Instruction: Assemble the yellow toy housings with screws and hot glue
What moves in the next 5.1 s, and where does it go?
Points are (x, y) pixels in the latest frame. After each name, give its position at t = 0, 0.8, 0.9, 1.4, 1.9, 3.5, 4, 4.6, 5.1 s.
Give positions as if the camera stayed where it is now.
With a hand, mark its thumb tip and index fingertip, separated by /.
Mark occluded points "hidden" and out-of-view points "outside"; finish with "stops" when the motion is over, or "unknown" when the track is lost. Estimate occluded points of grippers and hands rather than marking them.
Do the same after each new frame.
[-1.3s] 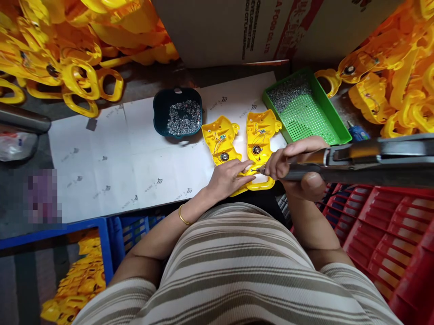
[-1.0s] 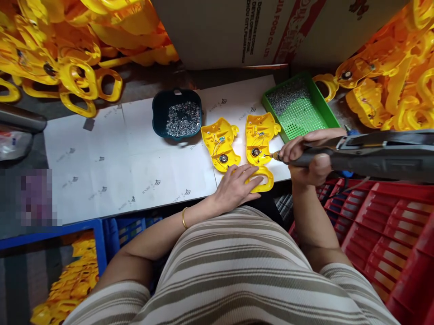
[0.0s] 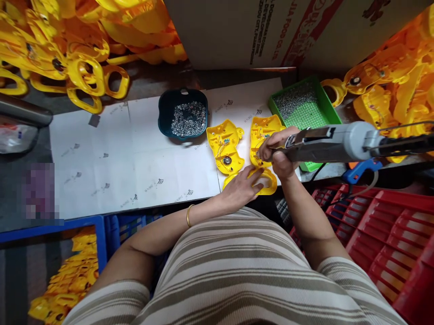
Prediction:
gray electric screwdriver: (325, 144) (384, 174) (382, 175) (380, 181) (372, 182) hidden (391, 154) (410, 172) (399, 164)
left hand: (259, 192)/(262, 187) (270, 180)/(269, 170) (269, 181)/(264, 179) (264, 183)/(266, 179) (263, 181)/(268, 179) (259, 191)/(267, 183) (250, 181)/(247, 159) (198, 123)/(194, 111) (194, 117)/(193, 117)
right hand: (273, 153)/(271, 142) (343, 186)/(324, 163) (336, 190)/(318, 167) (343, 194)/(327, 169) (337, 197)/(315, 170) unknown

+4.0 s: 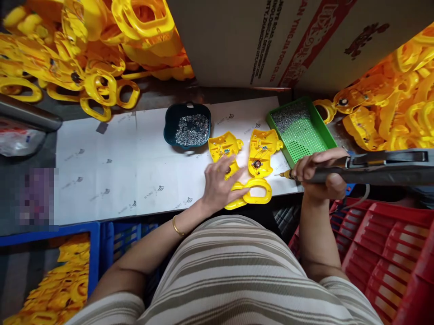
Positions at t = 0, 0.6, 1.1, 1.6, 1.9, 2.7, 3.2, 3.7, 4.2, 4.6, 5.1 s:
gray electric screwdriver: (370, 170) (387, 186) (378, 179) (353, 175) (333, 175) (319, 170) (301, 154) (291, 153) (305, 144) (319, 156) (323, 168)
yellow toy housing: (227, 157) (227, 157) (227, 157) (227, 157) (227, 157) (231, 157) (230, 162) (230, 162) (234, 164) stops
left hand: (248, 191)/(246, 169) (202, 135)/(199, 123) (198, 129)/(197, 128) (234, 170)/(236, 163) (240, 182)/(241, 169) (242, 184)/(242, 165) (235, 179)/(221, 156) (237, 179)/(223, 156) (239, 182)/(225, 156) (203, 138)/(200, 129) (197, 126)/(193, 124)
right hand: (331, 176)/(321, 163) (330, 190)/(322, 172) (319, 184)/(311, 167) (317, 183)/(303, 164) (300, 184)/(284, 163) (286, 185)/(270, 162) (256, 168)/(248, 151) (247, 167)/(242, 155) (259, 170)/(245, 154) (297, 172)/(280, 156) (296, 182)/(281, 164)

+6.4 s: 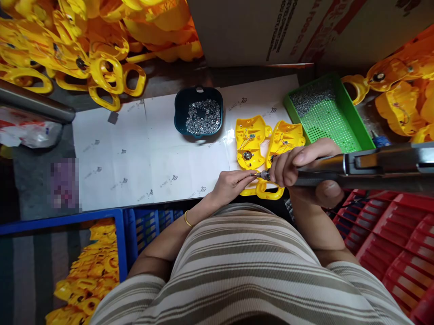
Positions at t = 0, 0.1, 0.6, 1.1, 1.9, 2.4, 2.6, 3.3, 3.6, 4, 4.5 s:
gray electric screwdriver: (363, 169) (359, 169) (353, 157) (308, 136) (291, 135) (400, 126) outside outside stops
blue hot glue gun: (375, 163) (375, 163) (375, 163) (375, 163) (375, 163) (375, 163) (375, 163) outside (407, 170) outside (352, 222)
yellow toy housing: (279, 152) (279, 152) (279, 152) (279, 152) (279, 152) (279, 152) (302, 170) (271, 166) (259, 172) (255, 176) (253, 178)
yellow toy housing: (249, 153) (249, 153) (248, 153) (246, 153) (246, 155) (242, 151) (244, 150) (239, 143) (231, 142) stops
left hand: (253, 178)/(257, 175) (254, 179)/(257, 179) (248, 176)/(241, 159) (250, 167)/(235, 145) (245, 166)/(238, 148) (239, 163)/(229, 142) (267, 199)/(274, 179) (227, 185)/(243, 178) (220, 186)/(230, 178) (216, 185)/(229, 177) (281, 195)/(284, 162)
right hand: (329, 189)/(302, 164) (326, 191)/(299, 167) (319, 175)/(292, 157) (266, 158)/(255, 142) (248, 159)/(250, 150) unknown

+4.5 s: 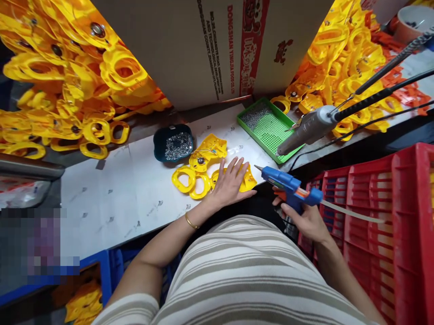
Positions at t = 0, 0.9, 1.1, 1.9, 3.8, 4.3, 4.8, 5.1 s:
blue hot glue gun: (288, 186) (281, 187) (281, 186) (282, 186) (253, 150) (250, 149) stops
left hand: (255, 192)/(249, 164) (254, 185)/(245, 162) (255, 185)/(246, 163) (254, 185)/(247, 163) (233, 157)/(223, 134) stops
right hand: (283, 205)/(279, 195) (278, 198)/(275, 202) (278, 199)/(275, 199) (278, 198)/(279, 201) (252, 160)/(253, 158) (249, 159)/(250, 155) (249, 159)/(256, 164) (249, 159)/(258, 164)

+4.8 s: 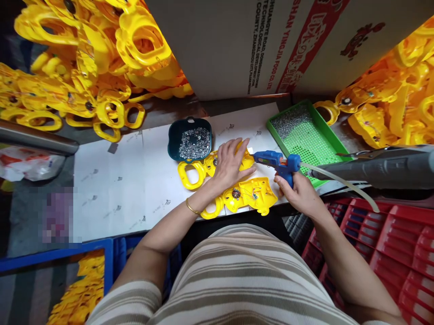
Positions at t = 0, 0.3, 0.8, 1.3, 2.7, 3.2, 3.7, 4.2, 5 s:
blue hot glue gun: (279, 163) (279, 163) (280, 163) (287, 173) (362, 187) stops
left hand: (255, 168)/(249, 141) (255, 168)/(250, 141) (256, 169)/(250, 141) (254, 169)/(245, 137) (219, 176)/(215, 168) (232, 201)/(229, 192) (237, 200)/(237, 200) (233, 203)/(232, 194) (257, 198)/(250, 191)
right hand: (275, 178)/(280, 182) (276, 178)/(283, 184) (277, 178)/(284, 184) (284, 194)/(279, 195) unknown

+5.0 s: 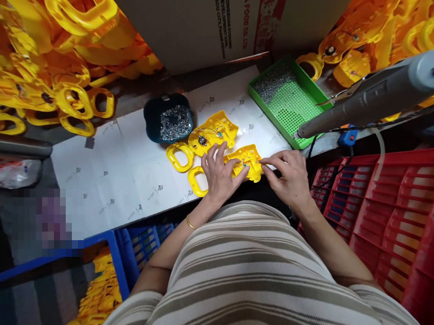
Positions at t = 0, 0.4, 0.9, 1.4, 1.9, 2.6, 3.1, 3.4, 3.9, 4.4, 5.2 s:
left hand: (247, 168)/(240, 164) (240, 162)/(238, 164) (239, 162)/(237, 164) (236, 162)/(235, 162) (234, 167)/(233, 168) (231, 168)/(230, 169) (235, 164)/(234, 164) (232, 163)/(230, 167) (229, 162)/(228, 164) (235, 169)/(232, 158) (255, 165)/(255, 164)
right hand: (264, 166)/(261, 162) (256, 162)/(253, 161) (253, 159)/(250, 159) (250, 158)/(245, 156) (237, 164)/(237, 163) (247, 161)/(243, 162) (244, 163)/(240, 165) (244, 163)/(240, 165) (241, 162)/(236, 162) (242, 161)/(239, 158) (261, 165)/(259, 163)

